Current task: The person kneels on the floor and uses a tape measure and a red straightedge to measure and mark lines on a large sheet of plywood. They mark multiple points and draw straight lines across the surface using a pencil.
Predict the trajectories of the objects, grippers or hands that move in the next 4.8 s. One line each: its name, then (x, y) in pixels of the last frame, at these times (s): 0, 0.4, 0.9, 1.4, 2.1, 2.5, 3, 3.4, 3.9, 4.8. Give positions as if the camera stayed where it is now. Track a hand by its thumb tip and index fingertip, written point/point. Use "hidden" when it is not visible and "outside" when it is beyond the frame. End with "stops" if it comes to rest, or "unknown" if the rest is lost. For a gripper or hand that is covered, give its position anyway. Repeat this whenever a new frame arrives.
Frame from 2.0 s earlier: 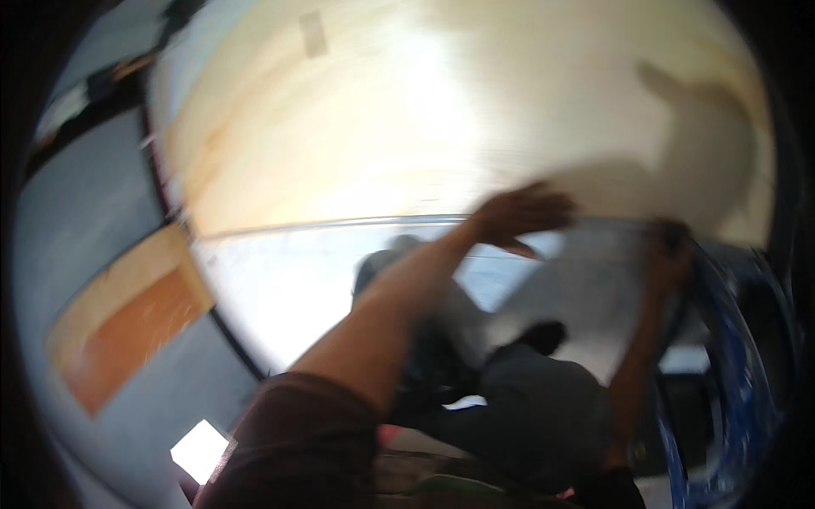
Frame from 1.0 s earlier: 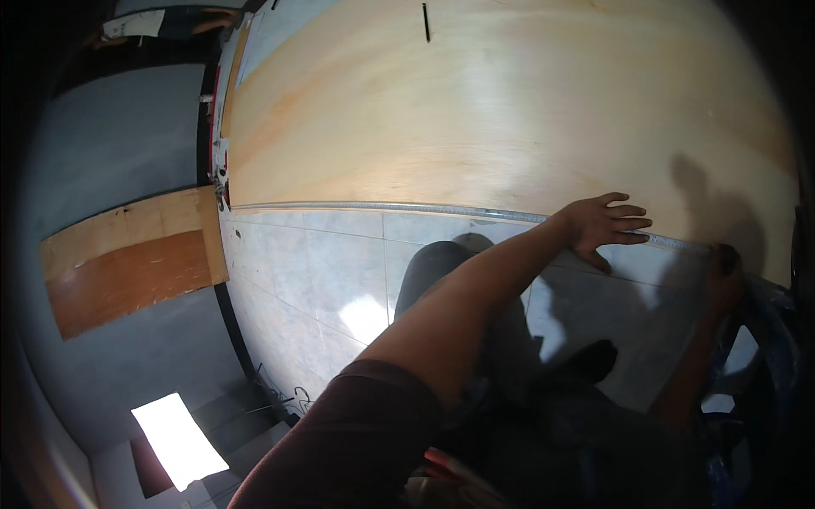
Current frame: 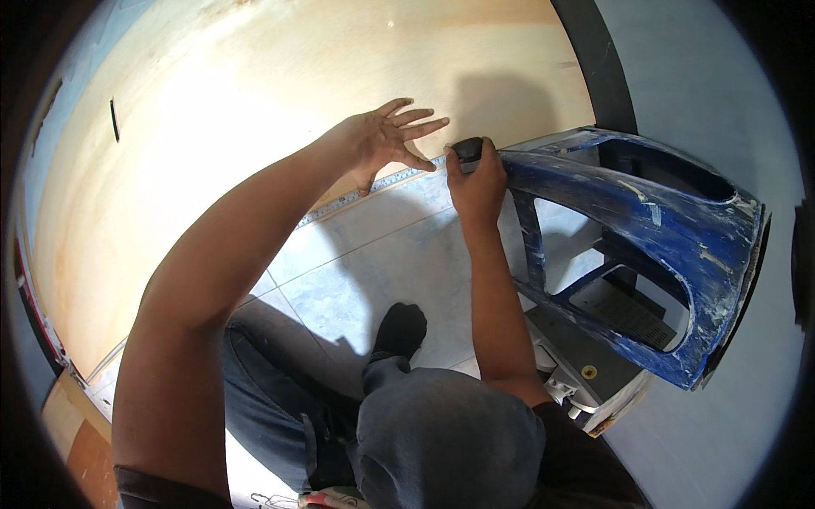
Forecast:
black tape measure: (467, 150) (466, 153) (462, 157) (482, 154) (494, 166) (490, 168) (482, 157) (477, 158) (468, 162) (457, 158)
black pencil: (115, 120) (115, 120) (115, 120) (115, 120) (115, 120) (152, 144) (137, 191) (154, 199) (500, 213) (426, 223)
left hand: (361, 199)/(432, 173) (360, 201)/(434, 170) (360, 202)/(437, 168) (406, 202)/(461, 169) (468, 195)/(485, 145) (461, 167)/(473, 133) (466, 173)/(467, 138) (456, 171)/(462, 130) (361, 199)/(437, 169) (350, 194)/(434, 168)
right hand: (448, 150)/(483, 139) (444, 153)/(480, 142) (441, 162)/(476, 145) (382, 96)/(424, 48) (127, 134)/(129, 128) (176, 102)/(177, 91) (176, 231)/(159, 228) (173, 187)/(173, 179) (445, 174)/(449, 178) (397, 206)/(402, 196)

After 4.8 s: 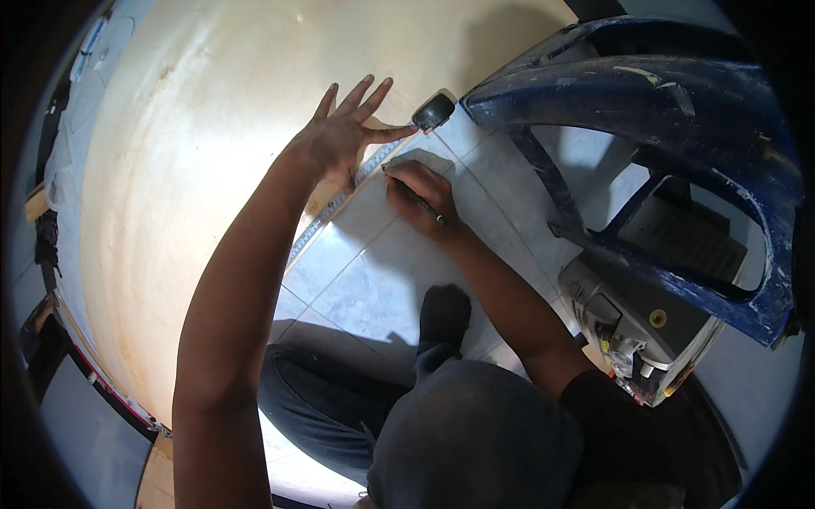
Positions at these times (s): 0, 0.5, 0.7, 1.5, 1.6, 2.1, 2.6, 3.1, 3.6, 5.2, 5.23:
black tape measure: (434, 111) (434, 111) (434, 112) (434, 111) (434, 111) (433, 112) (434, 111) (434, 111) (435, 112) (317, 226) (311, 235)
black pencil: (415, 196) (413, 197) (413, 197) (413, 194) (413, 194) (416, 193) (418, 193) (413, 192) (415, 194) (295, 270) (290, 278)
right hand: (392, 184)/(391, 173) (389, 185)/(390, 174) (389, 184)/(389, 173) (390, 180)/(389, 171) (390, 182)/(390, 173) (393, 180)/(392, 171) (390, 182)/(393, 173) (391, 181)/(392, 172) (391, 181)/(393, 172) (320, 252)/(311, 243) (315, 262)/(307, 253)

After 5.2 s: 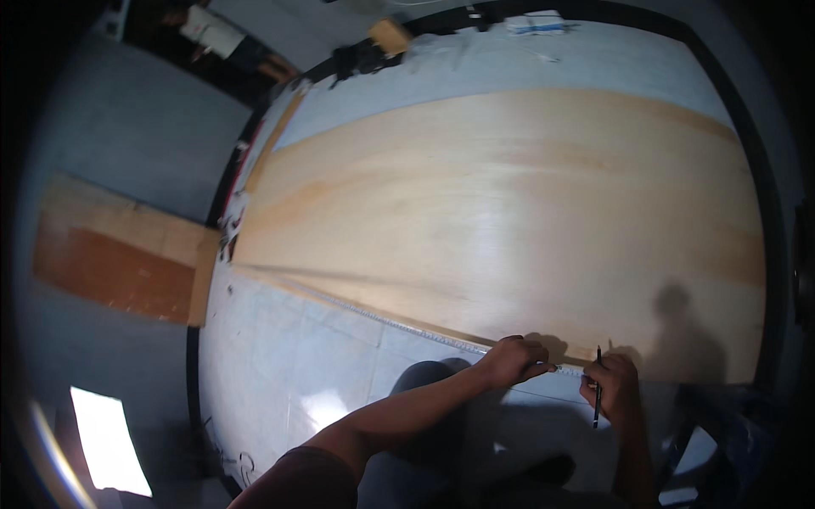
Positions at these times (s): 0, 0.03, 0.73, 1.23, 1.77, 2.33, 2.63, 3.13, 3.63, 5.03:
black tape measure: (599, 373) (590, 372) (521, 392) (606, 366) (624, 393) (564, 395) (576, 383) (635, 439) (610, 426) (628, 342)
black pencil: (597, 387) (590, 386) (534, 396) (612, 374) (632, 397) (578, 398) (587, 392) (606, 409) (621, 423) (637, 355)
left hand: (550, 370)/(543, 362) (544, 370)/(537, 362) (497, 377)/(497, 371) (542, 357)/(544, 334) (403, 311)/(416, 320) (331, 267)/(354, 262) (389, 234)/(413, 233) (647, 337)/(651, 354) (592, 363)/(597, 378) (461, 273)/(456, 265)
right hand: (585, 385)/(591, 378) (576, 386)/(583, 379) (510, 395)/(516, 386) (597, 381)/(604, 369) (612, 404)/(617, 393) (554, 398)/(559, 382) (563, 385)/(569, 370) (628, 445)/(632, 442) (603, 425)/(613, 416) (611, 343)/(629, 329)

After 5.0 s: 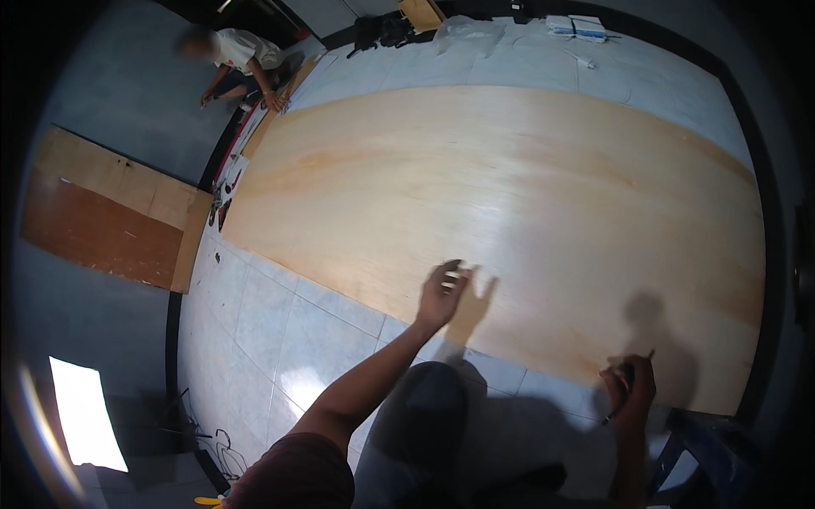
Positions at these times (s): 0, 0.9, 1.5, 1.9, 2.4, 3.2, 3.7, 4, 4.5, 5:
black tape measure: (623, 374) (522, 166) (532, 66) (461, 129) (389, 117) (297, 113) (303, 111) (323, 105) (398, 90) (513, 93)
black pencil: (629, 388) (557, 142) (527, 33) (418, 97) (386, 121) (296, 115) (303, 112) (322, 108) (396, 94) (510, 99)
left hand: (467, 274)/(462, 263) (356, 136)/(397, 166) (194, 121)/(190, 127) (261, 177)/(286, 189) (322, 168)/(299, 174) (332, 168)/(315, 181) (333, 171)/(314, 180) (332, 171)/(313, 181) (327, 173)/(302, 177) (327, 176)/(304, 180)
right hand: (607, 371)/(626, 362) (480, 252)/(489, 157) (511, 45)/(523, 43) (450, 138)/(458, 127) (385, 125)/(387, 120) (296, 117)/(299, 114) (303, 115)/(304, 112) (323, 110)/(321, 105) (397, 98)/(395, 90) (512, 100)/(507, 90)

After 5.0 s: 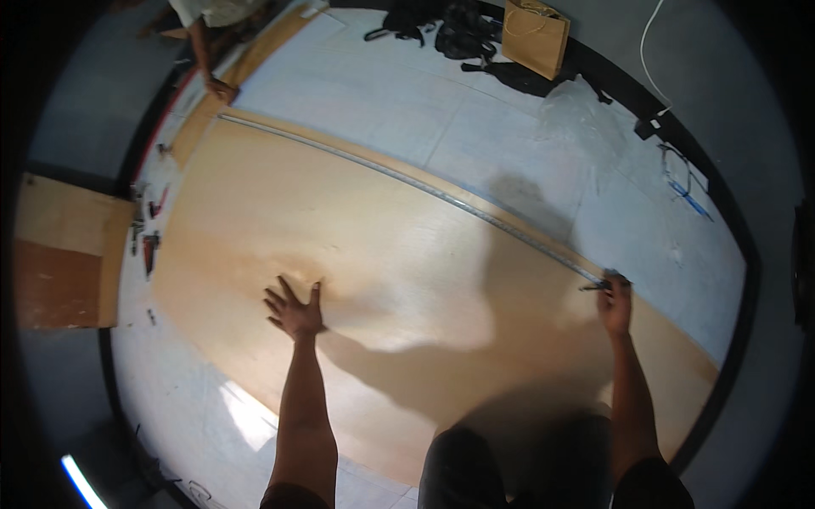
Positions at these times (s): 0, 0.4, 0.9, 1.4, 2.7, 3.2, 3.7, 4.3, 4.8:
black tape measure: (611, 282) (639, 310) (672, 343) (692, 359) (678, 355) stops
black pencil: (604, 286) (631, 311) (658, 341) (684, 367) stops
left hand: (318, 285)/(278, 278) (492, 306)/(461, 269) (611, 299)/(587, 266) (607, 311)/(591, 280) (594, 303)/(584, 273) (647, 337)/(660, 315) (672, 344)/(682, 314) stops
right hand: (604, 286)/(608, 273) (633, 317)/(639, 306) (660, 347)/(668, 335) (684, 361)/(683, 357) (676, 354)/(692, 350) stops

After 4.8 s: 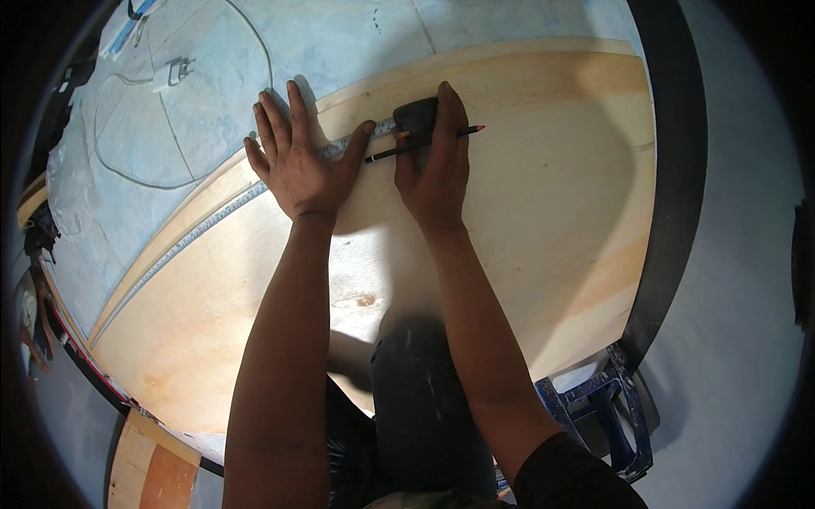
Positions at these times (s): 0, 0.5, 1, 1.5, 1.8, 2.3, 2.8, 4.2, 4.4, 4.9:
black tape measure: (415, 118) (433, 115) (441, 110) (443, 109) (414, 116) (419, 110) (426, 107) (453, 110) (432, 98) (440, 105)
black pencil: (424, 144) (434, 141) (443, 135) (443, 134) (424, 133) (427, 129) (435, 125) (462, 133) (434, 123) (539, 134)
left hand: (371, 128)/(293, 80) (378, 125)/(326, 85) (378, 124)/(333, 87) (379, 123)/(331, 85) (362, 123)/(316, 80) (358, 122)/(323, 79) (362, 112)/(301, 81) (435, 101)/(300, 150) (424, 99)/(283, 146) (431, 109)/(290, 149)
right hand: (403, 131)/(447, 87) (411, 122)/(455, 87) (431, 116)/(462, 79) (430, 118)/(464, 80) (390, 129)/(440, 80) (407, 123)/(438, 74) (413, 123)/(441, 73) (444, 102)/(465, 82) (413, 114)/(451, 68) (544, 104)/(540, 84)

